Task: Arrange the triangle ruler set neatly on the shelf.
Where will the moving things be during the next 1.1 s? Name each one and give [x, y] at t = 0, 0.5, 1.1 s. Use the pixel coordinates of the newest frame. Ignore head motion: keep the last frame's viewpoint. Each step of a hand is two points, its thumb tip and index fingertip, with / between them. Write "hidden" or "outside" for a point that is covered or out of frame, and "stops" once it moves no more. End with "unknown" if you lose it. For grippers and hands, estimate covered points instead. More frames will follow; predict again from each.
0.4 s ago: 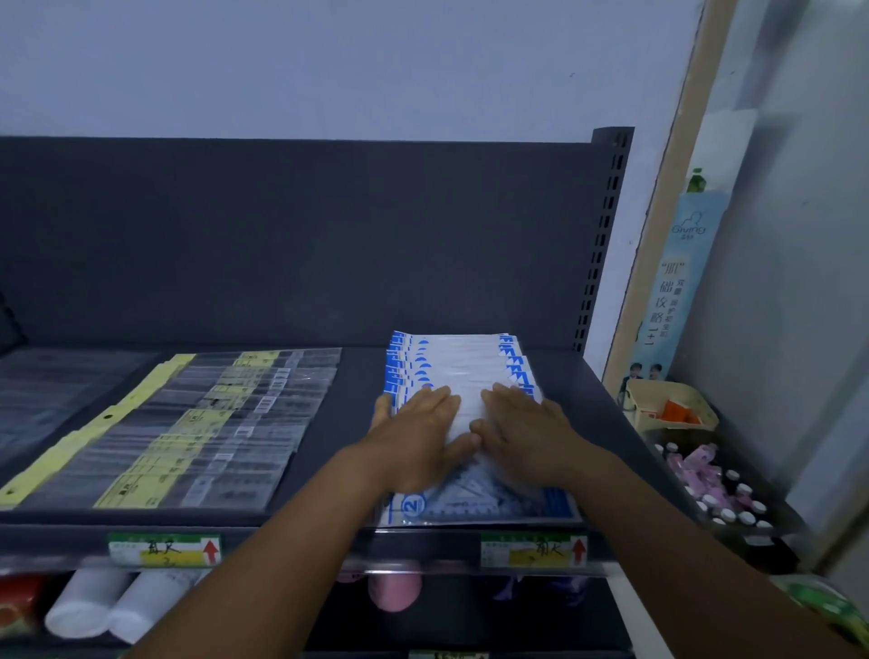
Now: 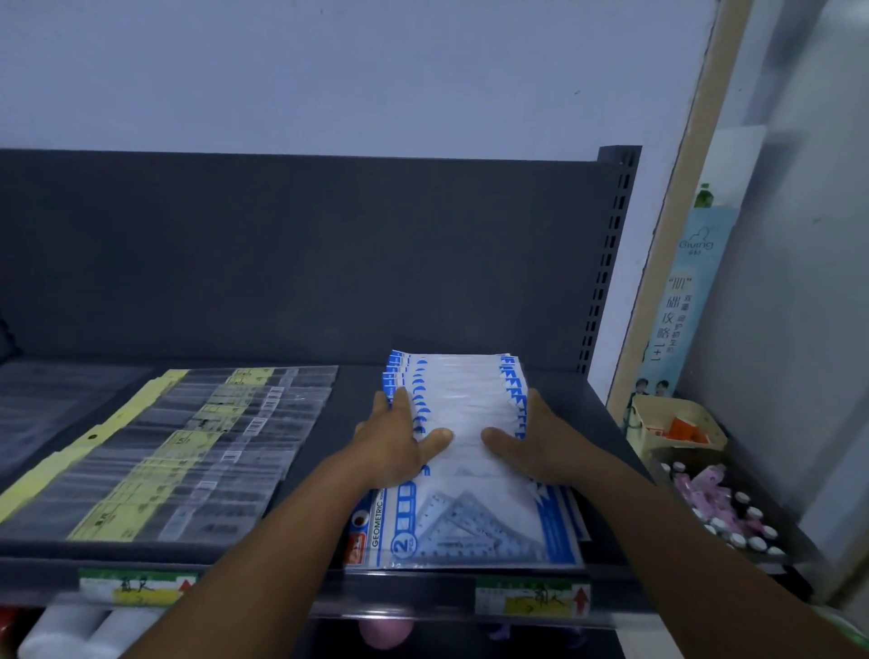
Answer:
left hand: [453, 431]/[404, 384] [454, 411]/[408, 385] [457, 420]/[435, 407]
right hand: [477, 428]/[517, 398] [475, 406]/[512, 391] [478, 417]/[488, 408]

